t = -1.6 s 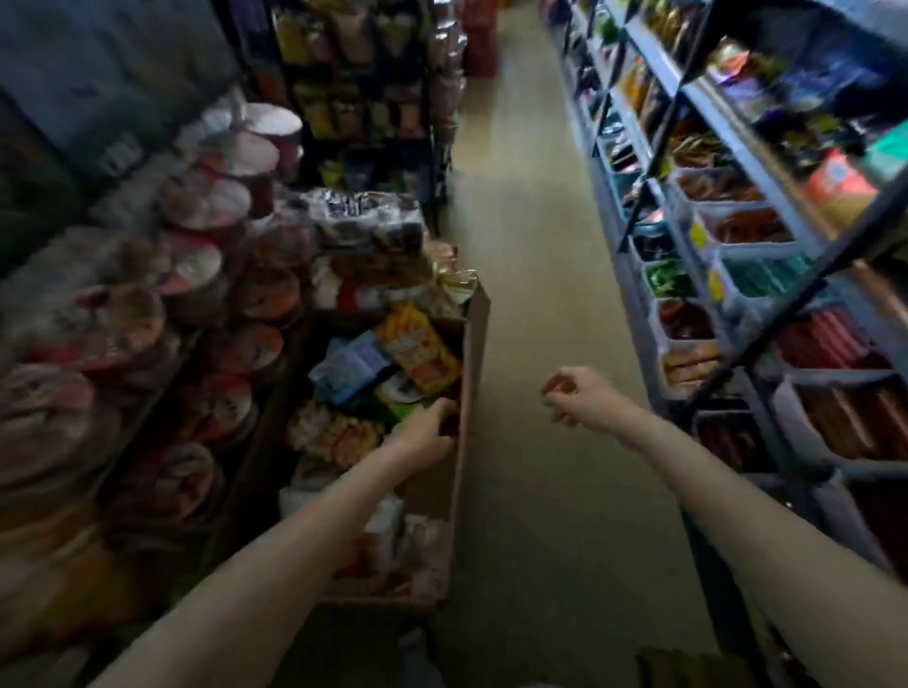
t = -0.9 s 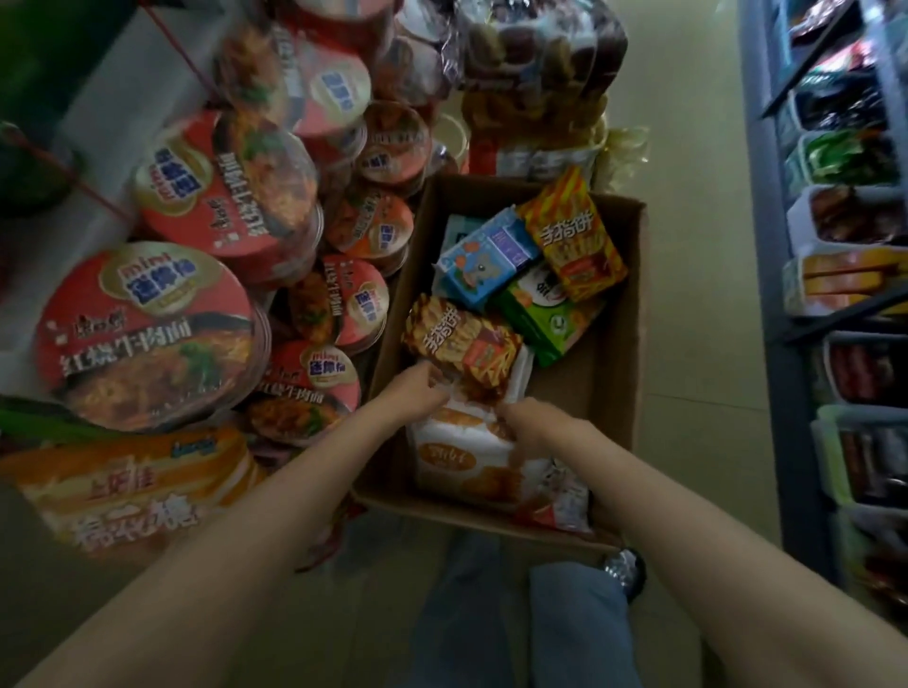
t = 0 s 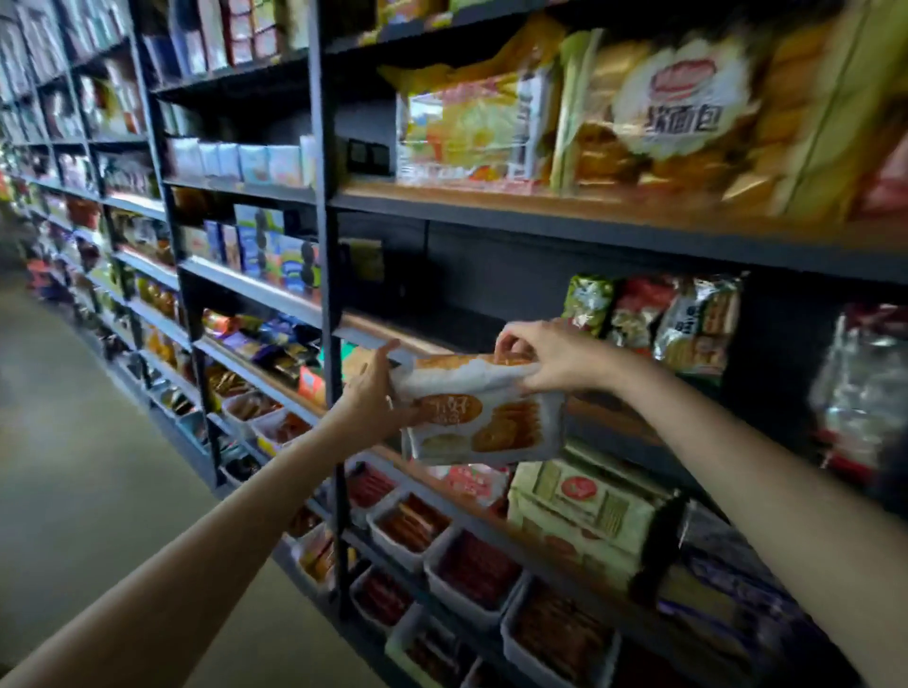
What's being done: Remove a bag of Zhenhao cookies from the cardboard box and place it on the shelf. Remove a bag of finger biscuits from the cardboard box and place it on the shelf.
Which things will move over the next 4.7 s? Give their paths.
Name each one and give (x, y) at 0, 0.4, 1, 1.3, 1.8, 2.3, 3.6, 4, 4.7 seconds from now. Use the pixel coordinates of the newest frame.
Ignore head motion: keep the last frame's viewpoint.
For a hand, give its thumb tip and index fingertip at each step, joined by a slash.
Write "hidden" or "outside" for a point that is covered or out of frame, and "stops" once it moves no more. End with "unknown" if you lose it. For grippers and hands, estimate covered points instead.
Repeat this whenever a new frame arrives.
white cookie bag with orange label: (475, 409) (606, 336) (511, 305) (524, 310) (529, 305) stops
brown striped finger biscuit bag: hidden hidden hidden hidden hidden hidden outside outside (445, 325)
left hand: (423, 413)/(395, 342) (589, 353)/(566, 323) (491, 313)/(482, 289) (504, 305)/(496, 297) (490, 288)/(475, 284) (395, 333)/(399, 327) outside outside (428, 336)/(439, 328)
right hand: (514, 388)/(496, 358) (665, 358)/(673, 319) (541, 295)/(562, 282) (543, 295)/(563, 283) (543, 288)/(545, 280) (462, 334)/(452, 326) outside outside (451, 365)/(453, 342)

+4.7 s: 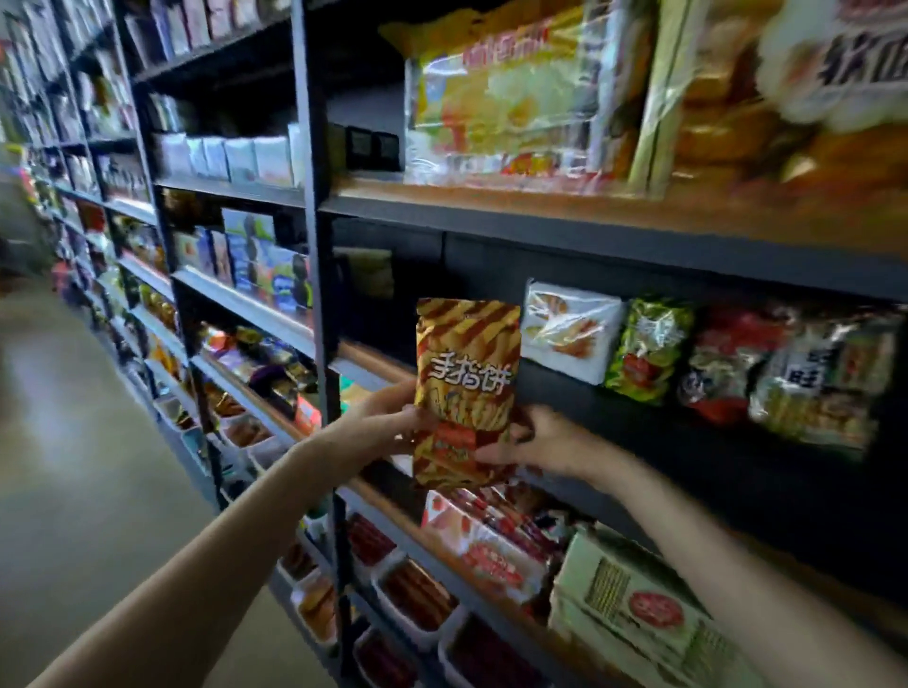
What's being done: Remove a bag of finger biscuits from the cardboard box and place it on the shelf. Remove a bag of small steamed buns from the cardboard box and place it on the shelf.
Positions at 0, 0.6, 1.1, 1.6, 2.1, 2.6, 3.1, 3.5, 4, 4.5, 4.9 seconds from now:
brown striped finger biscuit bag: (465, 393) (646, 356) (605, 356) (630, 356) (647, 353) stops
red bag of small steamed buns: hidden hidden hidden hidden hidden hidden hidden hidden outside (185, 650) (583, 435)
left hand: (440, 417)/(457, 393) (607, 360)/(622, 339) (585, 363)/(597, 337) (577, 361)/(589, 333) (542, 350)/(543, 336) outside unknown
right hand: (475, 452)/(478, 410) (627, 378)/(671, 354) (592, 371)/(633, 363) (613, 374)/(650, 372) (657, 360)/(675, 343) (277, 652)/(273, 607) unknown

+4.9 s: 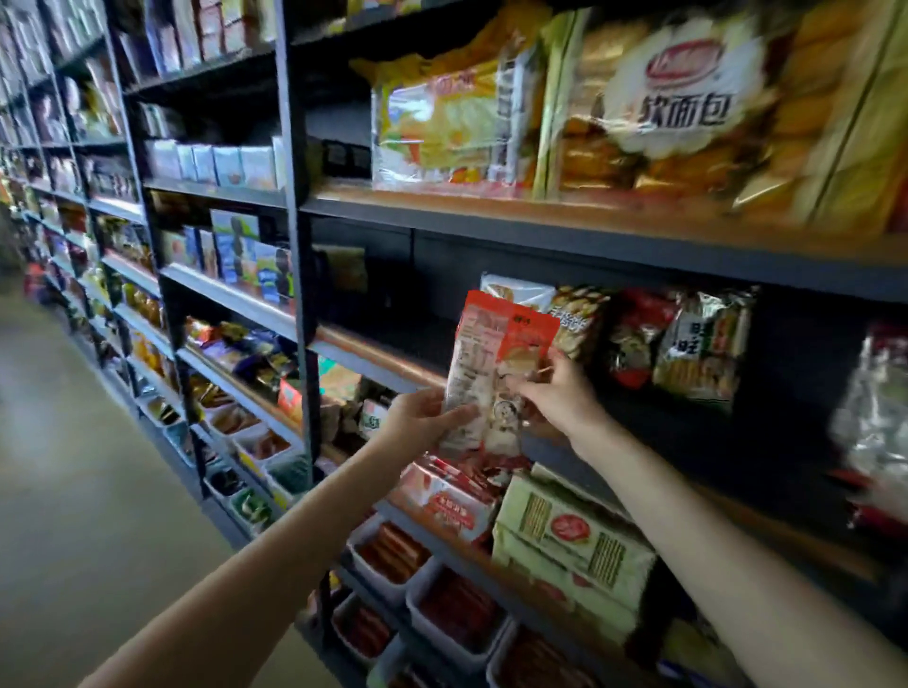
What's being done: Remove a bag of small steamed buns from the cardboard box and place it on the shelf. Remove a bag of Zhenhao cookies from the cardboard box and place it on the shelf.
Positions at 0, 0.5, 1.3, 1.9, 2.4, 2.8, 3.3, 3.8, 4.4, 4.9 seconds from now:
red bag of small steamed buns: (495, 374) (637, 344) (631, 343) hidden hidden hidden hidden hidden (632, 329) (632, 329)
white cookie bag with brown label: outside outside outside outside outside outside outside outside (606, 444) (600, 354)
left hand: (472, 411)/(466, 411) (545, 359)/(555, 338) (557, 368)/(587, 317) (423, 452)/(414, 432) outside unknown
right hand: (499, 373)/(516, 357) (624, 334)/(642, 335) (618, 364)/(651, 318) (438, 406)/(442, 383) outside outside outside outside (657, 429)/(705, 334) (648, 368)/(659, 330)

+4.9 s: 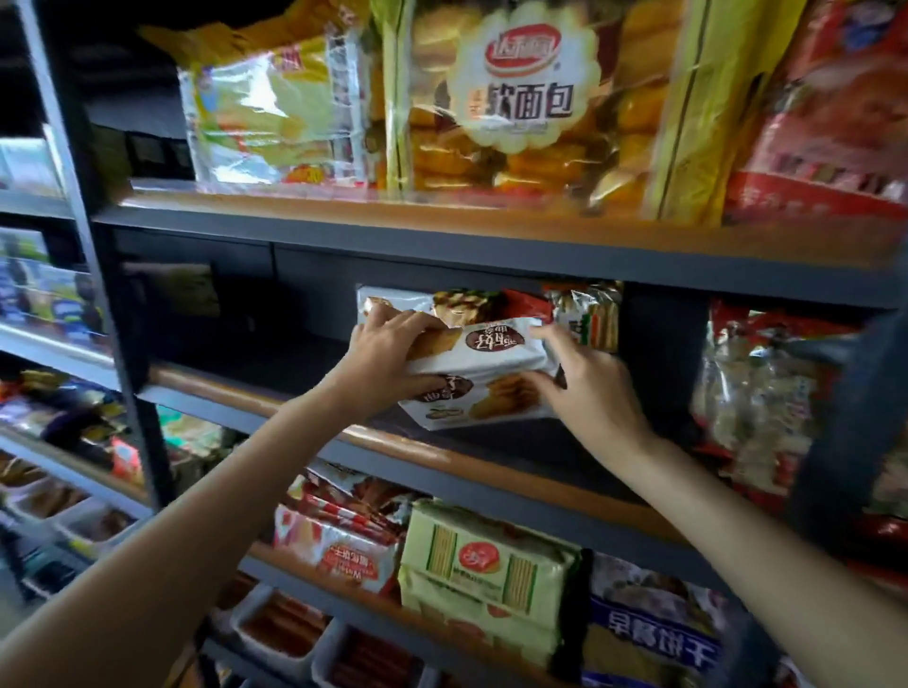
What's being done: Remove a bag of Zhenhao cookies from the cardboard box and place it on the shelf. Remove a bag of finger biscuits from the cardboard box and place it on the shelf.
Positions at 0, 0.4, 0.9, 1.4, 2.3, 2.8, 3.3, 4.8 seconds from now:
white cookie bag with brown label: (475, 373) (329, 322) (357, 326) stops
yellow finger biscuit bag: hidden hidden hidden hidden hidden hidden outside (444, 360)
left hand: (448, 375)/(442, 318) (261, 320)/(256, 294) (353, 355)/(369, 323) (218, 371)/(220, 343) unknown
right hand: (527, 380)/(532, 338) (374, 308)/(383, 302) (385, 307)/(392, 284) (253, 353)/(240, 329) unknown

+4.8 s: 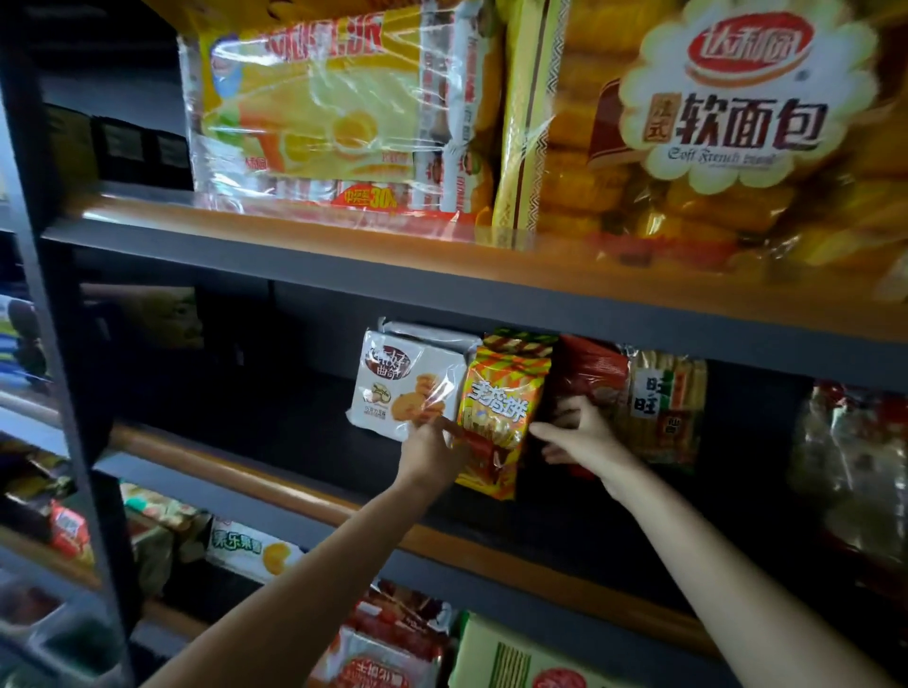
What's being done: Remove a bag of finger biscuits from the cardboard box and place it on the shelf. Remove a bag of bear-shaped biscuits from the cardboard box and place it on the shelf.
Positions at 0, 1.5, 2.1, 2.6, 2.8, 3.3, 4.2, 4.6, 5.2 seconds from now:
blue bear biscuit bag: hidden hidden hidden hidden outside (472, 479) (326, 350) (344, 346) (348, 353)

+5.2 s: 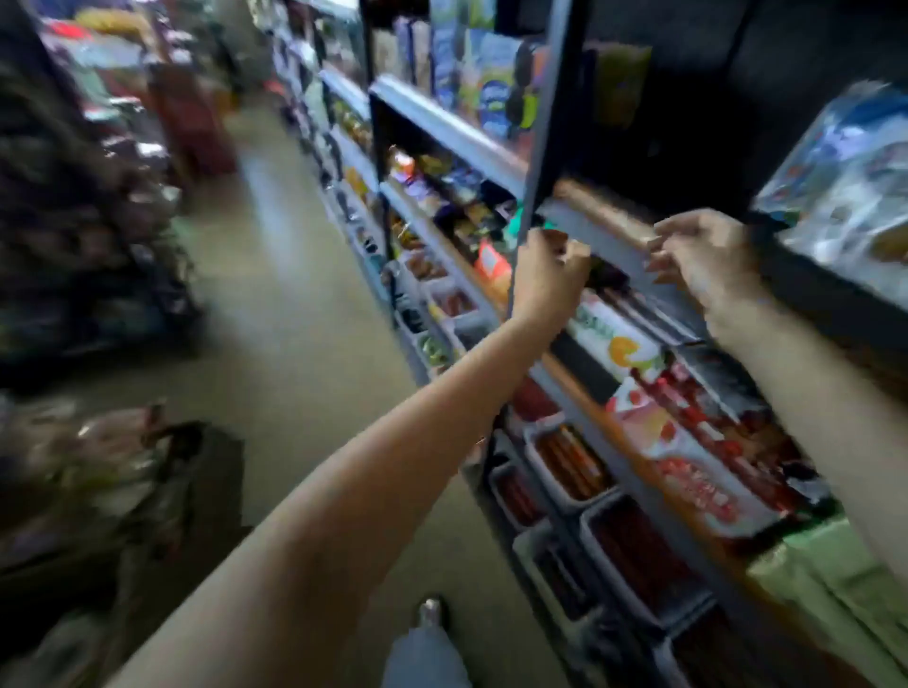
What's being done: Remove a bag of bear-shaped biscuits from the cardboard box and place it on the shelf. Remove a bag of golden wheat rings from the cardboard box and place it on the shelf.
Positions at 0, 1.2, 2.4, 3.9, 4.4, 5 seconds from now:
green golden wheat rings bag: hidden outside (743, 297) (720, 106) stops
left hand: (573, 261)/(567, 255) outside (702, 204)/(688, 245) (698, 179)/(710, 143) (715, 167)/(731, 152) (569, 185)/(581, 175)
right hand: (676, 249)/(659, 236) outside outside/(895, 205) (755, 111)/(781, 103) (771, 111)/(770, 93) (640, 197)/(626, 197)

